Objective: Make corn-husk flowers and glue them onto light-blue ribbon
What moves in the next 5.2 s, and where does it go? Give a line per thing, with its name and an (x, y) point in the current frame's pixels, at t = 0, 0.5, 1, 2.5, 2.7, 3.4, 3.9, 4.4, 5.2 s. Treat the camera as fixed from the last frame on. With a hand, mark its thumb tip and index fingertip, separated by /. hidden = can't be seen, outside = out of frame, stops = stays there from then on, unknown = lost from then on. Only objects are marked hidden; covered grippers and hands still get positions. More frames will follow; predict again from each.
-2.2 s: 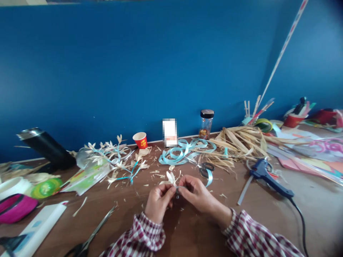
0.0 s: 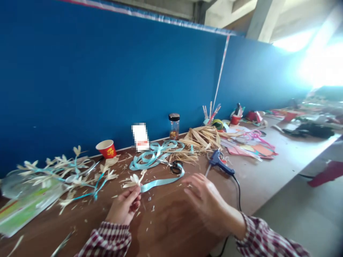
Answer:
corn-husk flower on a thin stem: (135, 182) (133, 182) (135, 180) (133, 195) (127, 196) (122, 202) (128, 198) stops
light-blue ribbon: (163, 181) (162, 182) (162, 181) (176, 179) (174, 181) (174, 176) (175, 177) (175, 176) (174, 178)
blue hot glue gun: (217, 160) (217, 161) (227, 154) (155, 193) (153, 192) (149, 197) (153, 199) (147, 199) (148, 194)
left hand: (142, 188)/(140, 187) (138, 188)/(139, 186) (139, 187)/(139, 187) (139, 228)/(141, 209) (131, 223)/(133, 213) (127, 222)/(132, 216) (131, 224)/(136, 217) stops
right hand: (189, 188)/(184, 184) (222, 167)/(223, 162) (230, 162)/(230, 160) (159, 204)/(158, 196) (159, 202)/(158, 196) (153, 210)/(153, 203) (158, 212)/(159, 204) (152, 211)/(152, 203) (153, 206)/(152, 197)

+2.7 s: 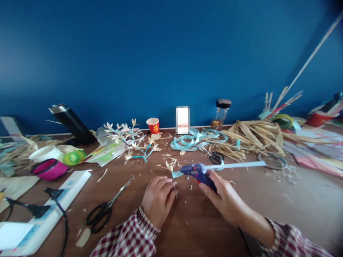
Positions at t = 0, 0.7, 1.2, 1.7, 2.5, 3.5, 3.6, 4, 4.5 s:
blue hot glue gun: (197, 172) (194, 175) (196, 178) (190, 177) (191, 172) (193, 170) (190, 171) (192, 169) (195, 169)
right hand: (203, 183)/(201, 177) (199, 188)/(197, 181) (203, 192)/(202, 185) (196, 188)/(194, 181) (196, 184)/(195, 176) (199, 180)/(197, 175) (197, 181)/(195, 176) (200, 176)/(197, 176) (203, 173)/(204, 184)

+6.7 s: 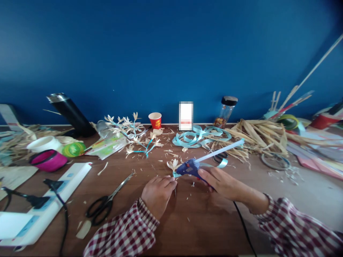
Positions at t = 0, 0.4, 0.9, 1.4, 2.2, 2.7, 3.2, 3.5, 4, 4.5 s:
right hand: (205, 178)/(198, 175) (208, 179)/(197, 173) (207, 178)/(199, 176) (208, 182)/(199, 178) (208, 172)/(204, 180) unknown

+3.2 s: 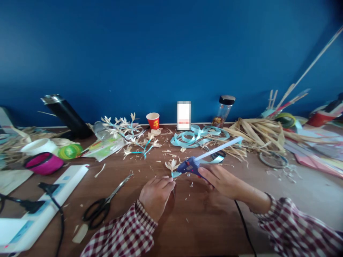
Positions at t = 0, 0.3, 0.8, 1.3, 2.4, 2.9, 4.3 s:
light-blue ribbon: (218, 159) (217, 159) (217, 158) (217, 159) (183, 168) (197, 158) (203, 161)
blue hot glue gun: (191, 166) (194, 165) (194, 165) (193, 165) (211, 167) (273, 165) (280, 167)
left hand: (172, 186)/(176, 184) (172, 186)/(176, 184) (171, 185)/(176, 183) (171, 186)/(176, 184) (171, 185)/(175, 182) (170, 189)/(174, 181) (167, 170)/(167, 161)
right hand: (206, 178)/(197, 174) (210, 177)/(199, 171) (211, 179)/(199, 172) (209, 178)/(199, 172) (222, 173)/(220, 181) (286, 176)/(286, 171) (187, 168)/(185, 168)

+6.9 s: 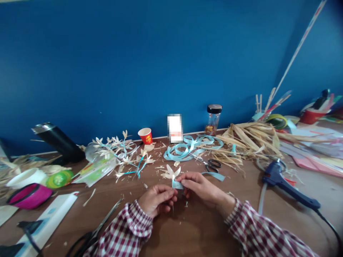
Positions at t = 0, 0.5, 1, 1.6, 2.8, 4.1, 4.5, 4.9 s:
corn-husk flower on a thin stem: (171, 173) (170, 175) (174, 174) (177, 174) (175, 179) stops
light-blue ribbon: (178, 185) (179, 187) (180, 186) (180, 187) (179, 192) stops
left hand: (174, 191)/(175, 193) (177, 193)/(176, 197) (177, 190)/(174, 195) (179, 190)/(175, 195) (179, 189)/(176, 188) (176, 188)/(172, 187) stops
right hand: (181, 181)/(178, 184) (180, 181)/(179, 186) (181, 182)/(178, 187) (180, 181)/(182, 191) (179, 183)/(184, 194) (182, 190)/(176, 196) (182, 191)/(176, 195) (178, 196)/(176, 195)

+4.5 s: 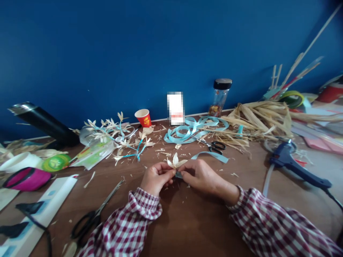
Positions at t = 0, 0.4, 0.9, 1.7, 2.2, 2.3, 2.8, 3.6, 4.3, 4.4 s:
light-blue ribbon: (179, 175) (181, 174) (182, 175) (182, 176) (190, 156) (190, 154) stops
right hand: (184, 173)/(177, 177) (180, 178)/(177, 177) (181, 178)/(180, 179) (180, 181)/(180, 185) (178, 178)/(179, 184) (179, 174)/(180, 182) (178, 177)/(179, 178) (179, 179)/(180, 181) (179, 175)/(180, 178) (180, 175)/(182, 178)

